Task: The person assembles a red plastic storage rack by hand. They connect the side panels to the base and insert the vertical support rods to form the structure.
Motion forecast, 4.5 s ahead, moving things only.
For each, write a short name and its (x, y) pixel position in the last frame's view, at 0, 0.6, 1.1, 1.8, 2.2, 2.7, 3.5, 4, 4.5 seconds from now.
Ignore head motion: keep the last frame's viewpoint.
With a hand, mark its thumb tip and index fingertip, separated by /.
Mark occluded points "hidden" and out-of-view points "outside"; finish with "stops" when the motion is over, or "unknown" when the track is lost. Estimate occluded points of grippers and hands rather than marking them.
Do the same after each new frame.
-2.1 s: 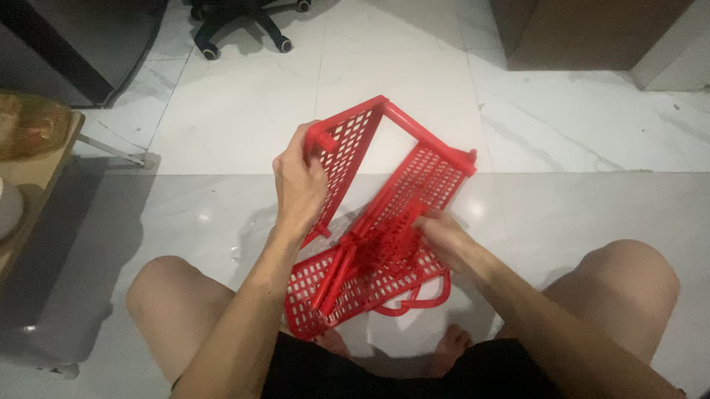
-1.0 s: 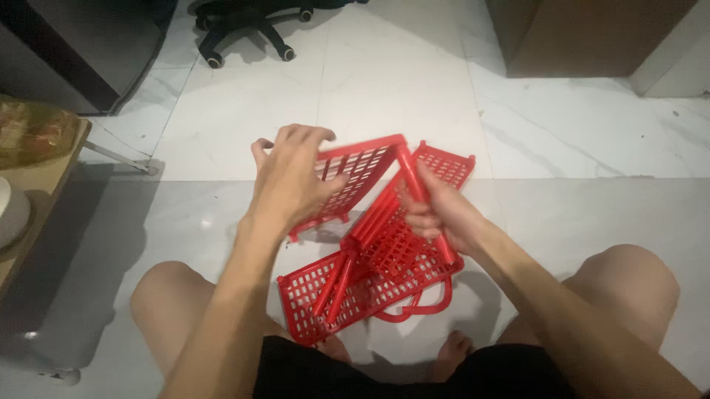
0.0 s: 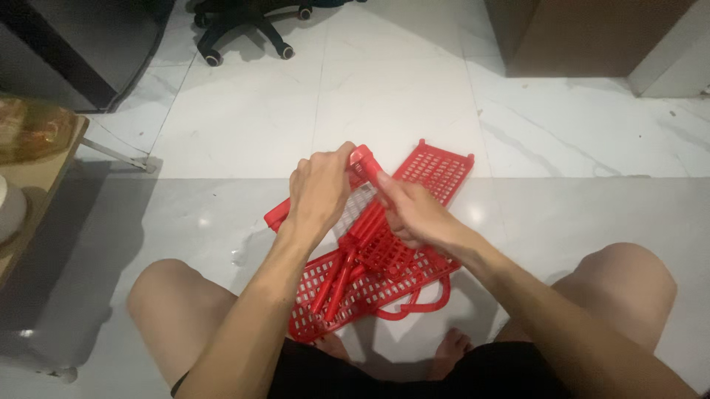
red lattice shelf panel: (316, 197) (324, 183) (331, 175) (340, 174) (333, 192) (324, 189) (323, 172) stops
red lattice shelf panel: (422, 186) (422, 186) (422, 186) (422, 186) (422, 186) (422, 186) (422, 186) (422, 186) (407, 133)
red plastic support rod: (388, 199) (393, 197) (416, 243) hidden hidden hidden hidden hidden hidden
left hand: (339, 170)/(349, 160) (335, 152)/(341, 151) (303, 169)/(311, 147) (321, 201)/(338, 181) (339, 224)/(354, 205) (321, 270)/(330, 220) (341, 245)/(330, 238) (382, 280)/(392, 265) (404, 263)/(394, 246)
right hand: (384, 176)/(389, 209) (384, 184)/(389, 212) (409, 237)/(402, 233) (413, 224)/(399, 232) (384, 205)/(372, 212) (397, 236)/(388, 246) (405, 239)/(402, 243) (415, 254)/(407, 259) (420, 222)/(413, 233)

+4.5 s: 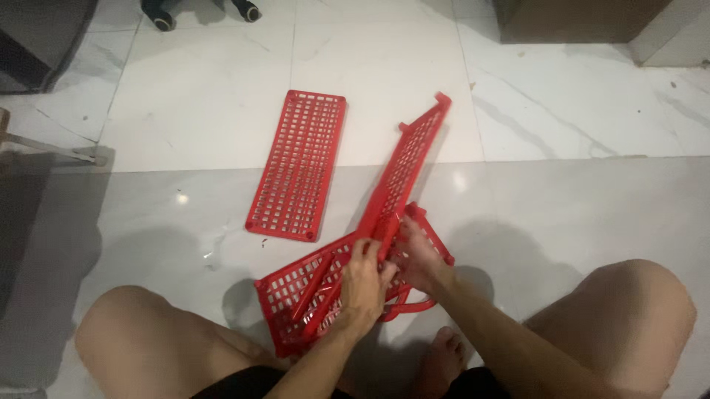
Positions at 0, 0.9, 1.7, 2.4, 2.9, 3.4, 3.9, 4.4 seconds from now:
red lattice shelf panel: (402, 177) (361, 182) (338, 163) (301, 184) (287, 171) (282, 180) stops
bunch of red plastic rods: (317, 297) (317, 297) (317, 297) (317, 297) (317, 297) (317, 297) (338, 288) (347, 279)
left hand: (390, 268)/(378, 249) (291, 224)/(304, 225) (290, 229)/(303, 232) (265, 237)/(260, 228) (257, 229)/(263, 218) (274, 245)/(231, 255) (349, 321)/(310, 287) (361, 300)/(337, 287)
right hand: (406, 220)/(397, 227) (397, 222)/(383, 218) (376, 211)/(368, 202) (346, 213)/(343, 209) (366, 224)/(365, 221) (388, 235)/(382, 239) (406, 255)/(406, 259) (397, 282)/(397, 285)

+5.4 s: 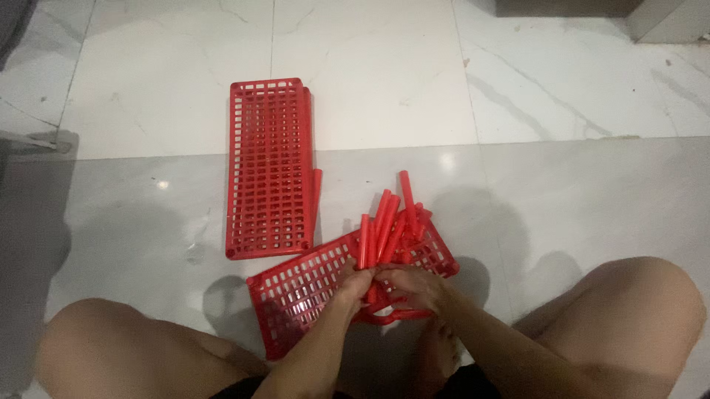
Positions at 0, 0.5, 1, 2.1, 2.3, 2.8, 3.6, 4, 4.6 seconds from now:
red lattice shelf panel: (344, 284) (344, 284) (344, 284) (357, 272) (367, 262) (355, 239) (282, 171) (259, 166) (263, 168)
bunch of red plastic rods: (367, 246) (349, 215) (329, 210) stops
red U-shaped handle: (386, 318) (386, 318) (386, 318) (386, 318) (386, 318) (386, 318) (386, 318) (386, 318) (401, 319)
left hand: (376, 265)/(357, 257) (360, 235)/(335, 211) (362, 272)/(339, 237) (356, 323)/(355, 294) (355, 290)/(352, 266) (330, 260)/(333, 250) (262, 209)/(254, 202) (247, 227)/(227, 214) (258, 232)/(223, 214)
right hand: (376, 274)/(373, 272) (373, 239)/(366, 239) (393, 248)/(388, 240) (450, 238)/(452, 241) (469, 210)/(467, 217) (427, 227)/(421, 229) (335, 246)/(328, 235) (308, 229)/(302, 225) (407, 270)/(400, 263)

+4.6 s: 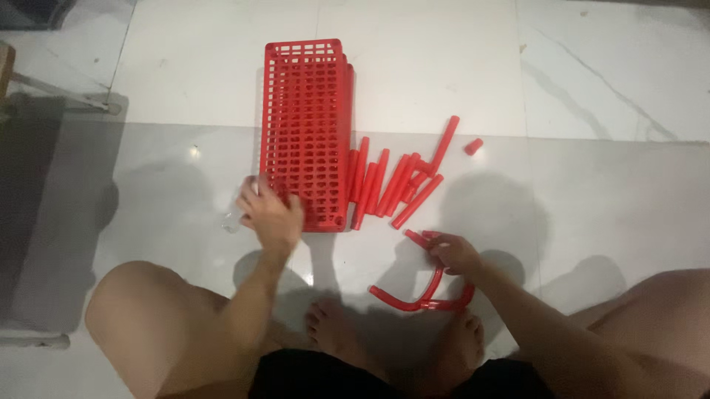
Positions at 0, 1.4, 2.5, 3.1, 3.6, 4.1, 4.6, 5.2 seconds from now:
red lattice shelf panel: (304, 135) (304, 135) (304, 133) (375, 125) (450, 111) (445, 96) (421, 92) (429, 75)
red plastic support rod: hidden hidden hidden hidden hidden (373, 213) (362, 211) (338, 217)
red U-shaped handle: (426, 297) (452, 177) stops
red U-shaped handle: (464, 300) (470, 274) (472, 236) stops
left hand: (294, 197)/(262, 176) (368, 270)/(363, 260) (314, 211)/(314, 218) (365, 217)/(369, 203) (387, 222)/(369, 202) (376, 235)/(378, 230) (376, 215)/(371, 215) (327, 183)/(316, 177)
right hand: (435, 251)/(428, 243) (461, 229)/(459, 228) (426, 201)/(422, 203) (391, 183)/(383, 175) (460, 176)/(457, 163) (468, 163)/(458, 153) (458, 160)/(443, 144) (486, 138)/(456, 130)

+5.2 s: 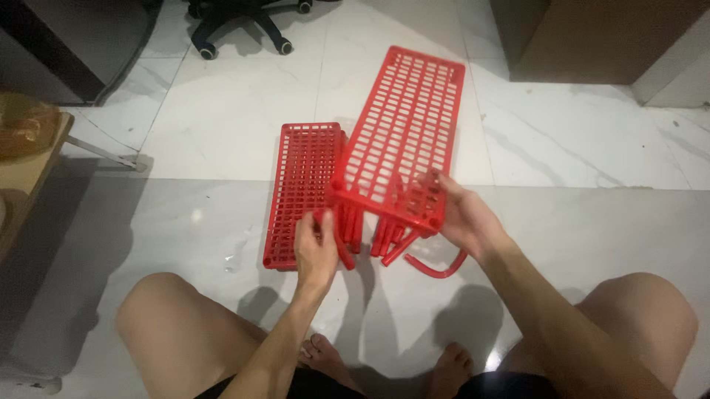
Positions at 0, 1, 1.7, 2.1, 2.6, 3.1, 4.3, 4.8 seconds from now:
red lattice shelf panel: (402, 135) (417, 160) (415, 169) (425, 144) (420, 127) (400, 123) (383, 123) (399, 126)
red plastic support rod: (336, 241) (369, 185) (297, 134) (297, 201) (300, 215) (315, 241) (330, 257) (322, 248)
left hand: (328, 211)/(319, 210) (390, 183)/(387, 163) (243, 81)/(279, 76) (368, 188)/(361, 185) (351, 231)/(334, 219) (354, 254)/(344, 236) (373, 249)/(365, 246) (372, 252)/(356, 241)
right hand: (443, 174)/(424, 172) (461, 190)/(438, 190) (468, 197)/(446, 193) (479, 172)/(455, 174) (468, 160)/(456, 144) (437, 162)/(437, 133) (426, 170)/(425, 145) (422, 180)/(420, 168)

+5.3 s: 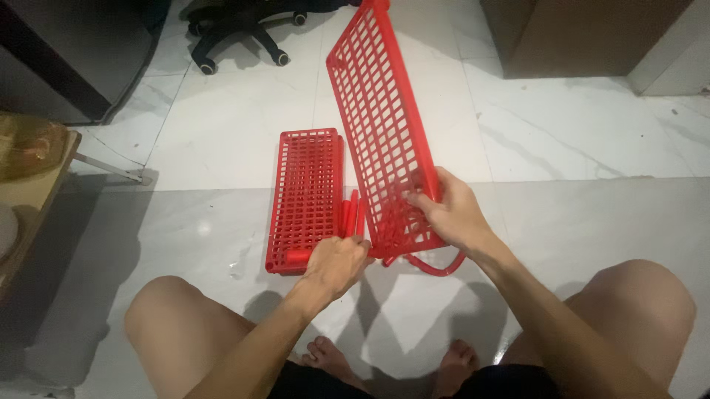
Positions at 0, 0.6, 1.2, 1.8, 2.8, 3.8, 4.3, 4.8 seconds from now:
red lattice shelf panel: (384, 133) (384, 126) (398, 125) (409, 130) (376, 212) (344, 183) (361, 199) (367, 201)
red plastic support rod: (326, 254) (326, 247) (323, 239) (322, 229) (354, 249) (377, 275) (383, 269) (385, 277)
left hand: (371, 261)/(359, 254) (368, 249)/(357, 248) (360, 246)/(350, 245) (351, 245)/(347, 239) (348, 219)/(360, 219) (351, 210)/(343, 196) (353, 219)/(353, 206) (362, 221)/(358, 208)
right hand: (413, 195)/(411, 178) (409, 187)/(409, 170) (418, 187)/(418, 166) (427, 187)/(423, 176) (420, 233)/(406, 235) (395, 274)/(390, 264) (393, 285)/(390, 266) (395, 285)/(394, 278)

